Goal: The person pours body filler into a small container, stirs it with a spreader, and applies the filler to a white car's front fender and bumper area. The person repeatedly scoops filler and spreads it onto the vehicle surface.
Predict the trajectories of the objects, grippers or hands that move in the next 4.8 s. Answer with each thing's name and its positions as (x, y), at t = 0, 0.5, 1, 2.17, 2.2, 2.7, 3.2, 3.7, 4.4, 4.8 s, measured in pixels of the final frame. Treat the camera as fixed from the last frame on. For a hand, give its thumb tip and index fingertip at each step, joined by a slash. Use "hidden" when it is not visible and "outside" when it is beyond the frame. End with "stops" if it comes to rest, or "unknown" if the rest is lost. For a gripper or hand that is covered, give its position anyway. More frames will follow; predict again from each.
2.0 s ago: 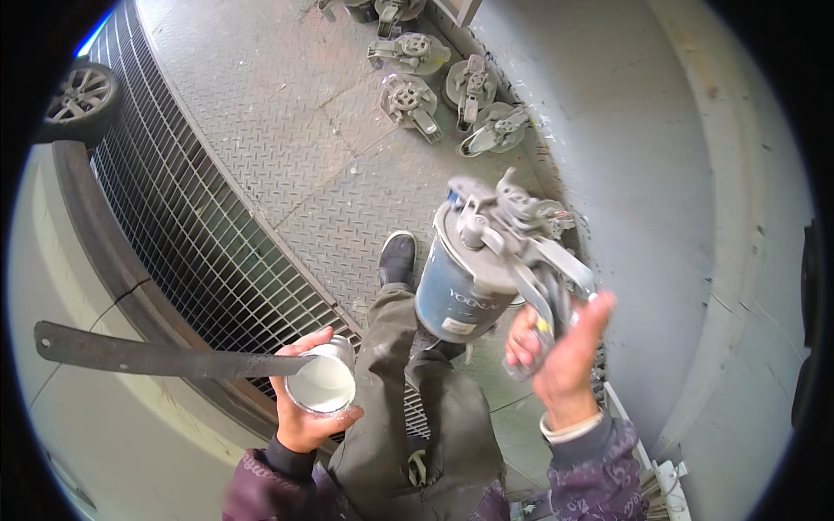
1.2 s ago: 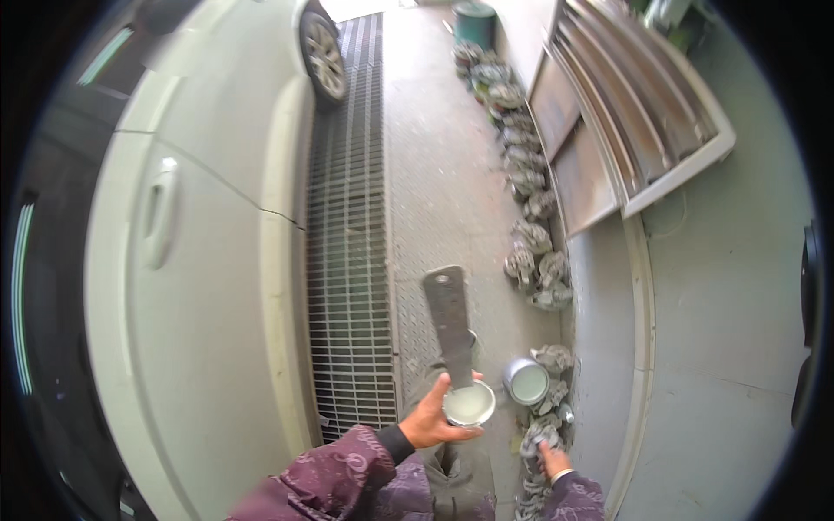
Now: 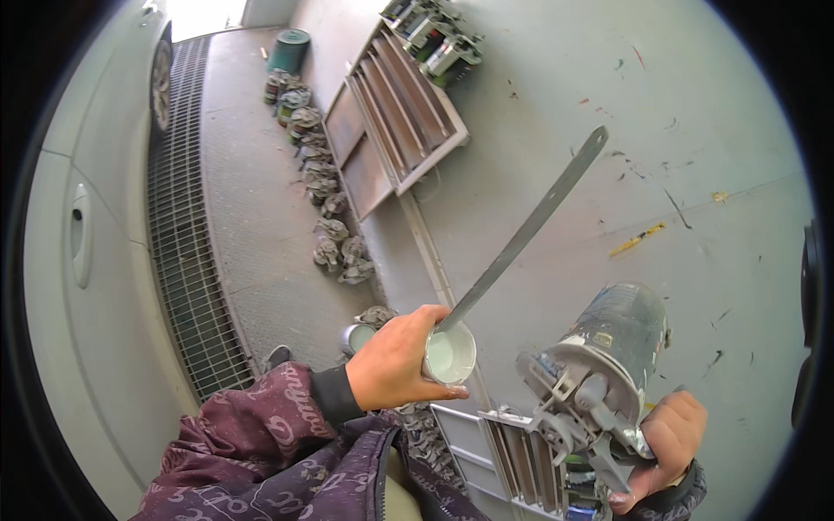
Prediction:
small white paint cup: (450, 353) (502, 364) (515, 352) (518, 337) (518, 337) (522, 338) (522, 345) stops
long flat metal stirring stick: (524, 234) (620, 256) (618, 240) (611, 225) (611, 225) (614, 227) (618, 232) (613, 236) (606, 230) (603, 232)
blue paint can with gray mixing lid: (603, 367) (633, 376) (660, 378) (654, 365) (655, 365) (650, 365) (651, 371) (655, 372) (688, 369) (694, 364)
left hand: (459, 395)/(446, 315) (503, 414)/(505, 322) (518, 404)/(518, 307) (524, 393)/(519, 290) (523, 393)/(519, 291) (525, 385)/(524, 295) (524, 398)/(523, 299) (517, 396)/(518, 298) (517, 398)/(514, 302) (522, 397)/(518, 305)
right hand: (597, 501)/(654, 442) (628, 487)/(669, 454) (665, 494)/(692, 456) (645, 493)/(686, 437) (645, 495)/(686, 436) (637, 497)/(679, 438) (636, 502)/(680, 449) outside/(676, 459) (621, 512)/(692, 460) (629, 507)/(701, 454)

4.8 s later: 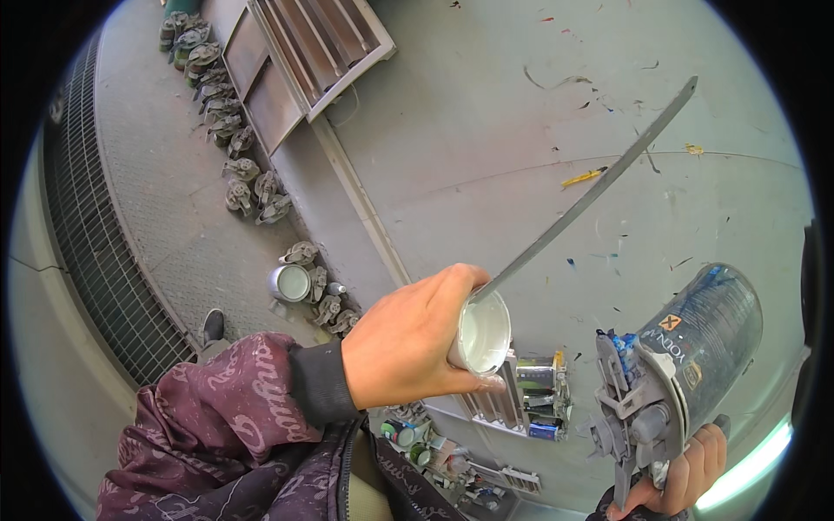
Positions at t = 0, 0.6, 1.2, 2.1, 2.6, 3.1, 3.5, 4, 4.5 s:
small white paint cup: (481, 332) (485, 335) (485, 333) (474, 335) (478, 341) (484, 342) (491, 354) (488, 361) (481, 362)
long flat metal stirring stick: (597, 190) (604, 194) (616, 187) (609, 195) (607, 204) (615, 205) (629, 217) stops
blue paint can with gray mixing lid: (680, 358) (652, 361) (642, 352) (586, 365) (571, 367) (551, 364) (574, 374) (613, 369) (618, 365)
left hand: (491, 392)/(479, 279) (494, 395)/(483, 279) (496, 396)/(484, 272) (483, 393)/(472, 273) (487, 403)/(478, 280) (492, 406)/(484, 283) (499, 406)/(492, 296) (492, 412)/(492, 305) (485, 413)/(484, 305)
right hand: (608, 505)/(676, 448) (593, 507)/(654, 449) (585, 495)/(645, 437) (703, 408)/(648, 392) (698, 406)/(639, 376) (659, 400)/(605, 359) (665, 456)/(617, 395) (629, 512)/(648, 444) (620, 515)/(649, 445)

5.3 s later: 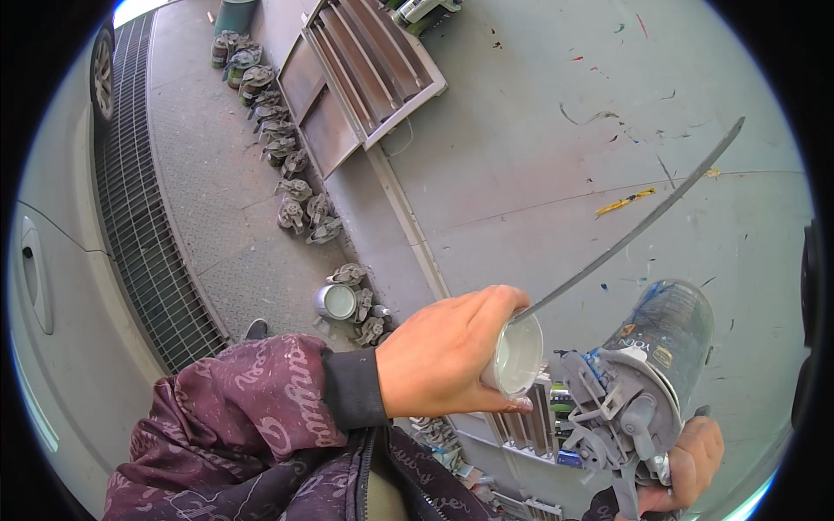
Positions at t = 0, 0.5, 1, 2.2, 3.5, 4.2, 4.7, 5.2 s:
small white paint cup: (516, 353) (522, 353) (518, 352) (505, 345) (498, 347) (382, 292) (241, 300) (255, 301)
long flat metal stirring stick: (641, 227) (646, 226) (645, 226) (635, 227) (622, 223) (415, 169) (179, 245) (227, 272)
blue paint can with gray mixing lid: (648, 365) (652, 369) (652, 368) (599, 388) (608, 396) (499, 330) (316, 311) (353, 343)
left hand: (520, 407)/(520, 302) (525, 406)/(525, 301) (522, 407)/(523, 297) (506, 395)/(512, 293) (502, 396)/(505, 297) (399, 337)/(371, 252) (267, 309)/(216, 284) (271, 303)/(227, 291)
right hand: (623, 510)/(666, 450) outside/(667, 455) outside/(665, 452) (708, 449)/(659, 413) (719, 445)/(669, 427) (587, 331)/(548, 346) (372, 315)/(353, 336) (393, 342)/(374, 349)

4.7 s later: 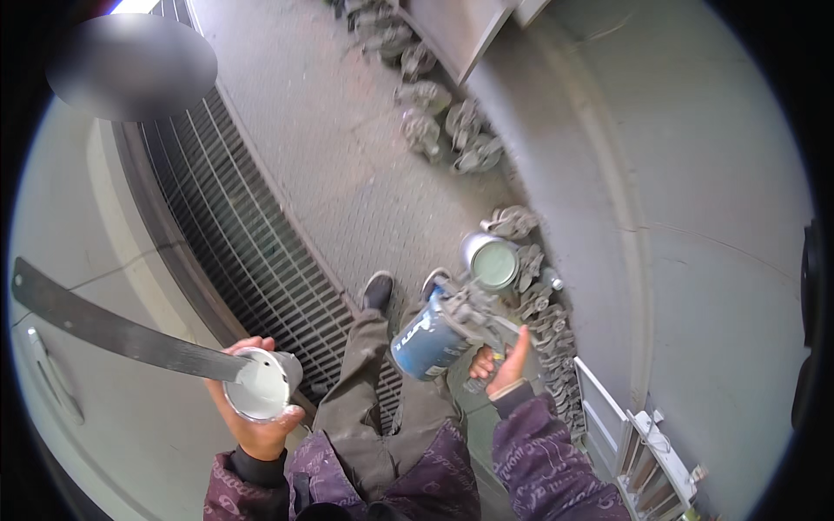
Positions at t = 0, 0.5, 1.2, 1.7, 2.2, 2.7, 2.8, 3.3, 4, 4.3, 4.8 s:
small white paint cup: (262, 383) (317, 338) (321, 325) (330, 316) (490, 438) hidden hidden hidden hidden hidden hidden
long flat metal stirring stick: (128, 339) (249, 314) (244, 296) (222, 285) (749, 259) hidden hidden hidden hidden hidden hidden
blue paint can with gray mixing lid: (437, 333) (490, 379) (448, 235) (482, 206) stops
left hand: (301, 411)/(230, 343) (334, 360)/(277, 315) (345, 342)/(286, 304) (365, 345)/(308, 292) (479, 491)/(516, 370) unknown
right hand: (532, 327)/(494, 359) (552, 366)/(520, 383) (480, 232)/(464, 238) (466, 232)/(466, 233) (658, 469)/(657, 351) unknown

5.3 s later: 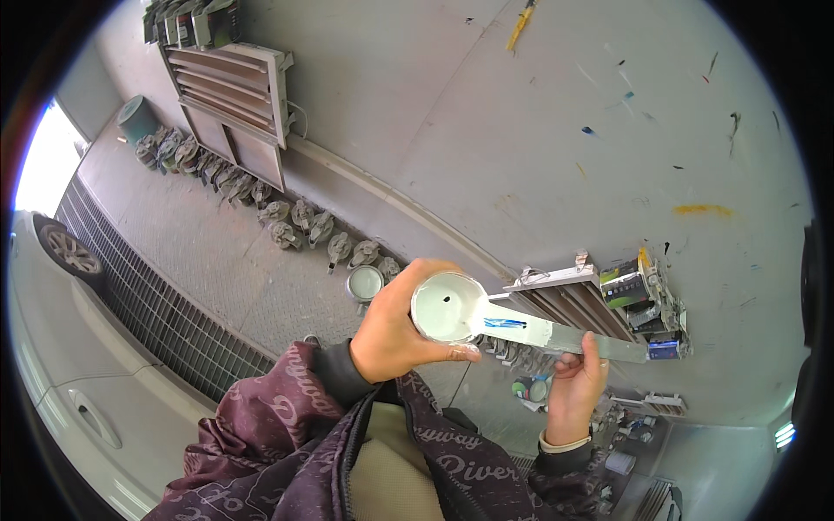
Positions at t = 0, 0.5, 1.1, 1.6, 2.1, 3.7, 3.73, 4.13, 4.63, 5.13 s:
small white paint cup: (448, 309) (457, 305) (502, 327) (545, 335) (565, 371) (594, 422) (595, 422) (594, 411) (588, 408) (608, 392)
long flat metal stirring stick: (560, 337) (553, 342) (563, 368) (613, 395) (581, 405) (576, 457) (577, 459) (579, 488) (613, 480) (649, 467)
left hand: (472, 359)/(458, 274) (476, 364)/(471, 271) (515, 380)/(520, 297) (546, 396)/(553, 306) (556, 413)/(580, 352) (572, 461)/(613, 409) (572, 461)/(613, 409) (574, 452)/(614, 398) (568, 450)/(602, 396) (594, 418)/(613, 388)
right hand: (594, 334)/(591, 332) (622, 364)/(607, 354) (589, 378)/(592, 373) (636, 414)/(633, 410) (608, 410)/(607, 406) (591, 477)/(590, 476) (592, 479)/(589, 478) (595, 504)/(594, 504) (623, 508)/(624, 505) (666, 496)/(667, 491)

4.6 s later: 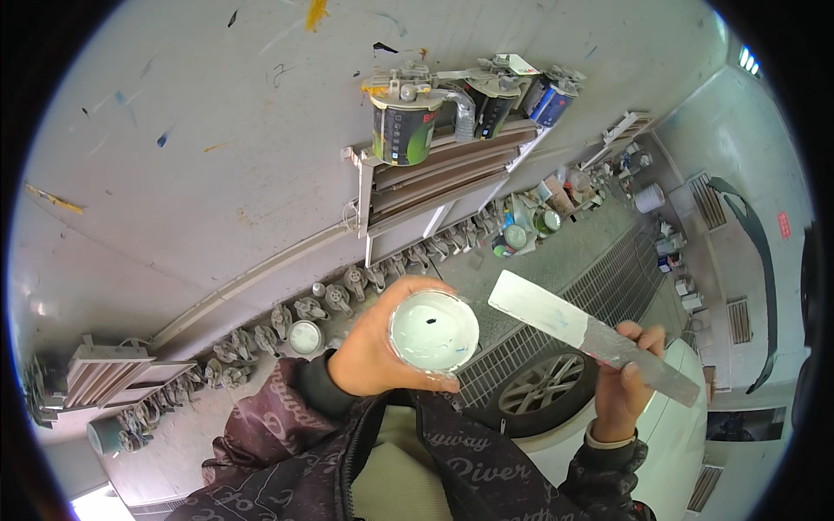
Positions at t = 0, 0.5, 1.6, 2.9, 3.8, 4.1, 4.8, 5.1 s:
small white paint cup: (434, 331) (401, 324) (426, 278) (450, 305) (446, 296) (441, 285) (472, 342) (470, 342)
long flat metal stirring stick: (593, 336) (601, 326) (592, 384) (608, 337) (617, 351) (603, 354) (621, 362) (592, 354)
left hand: (453, 397)/(447, 291) (374, 402)/(435, 283) (461, 334)/(429, 233) (467, 377)/(476, 268) (468, 371)/(467, 253) (472, 347)/(456, 246) (478, 389)/(492, 307) (477, 380)/(482, 308)
right hand: (632, 370)/(642, 344) (667, 362)/(679, 320) (618, 419)/(638, 423) (657, 380)/(674, 363) (666, 381)/(672, 366) (651, 385)/(658, 370) (642, 363)/(665, 355) (614, 341)/(638, 337)

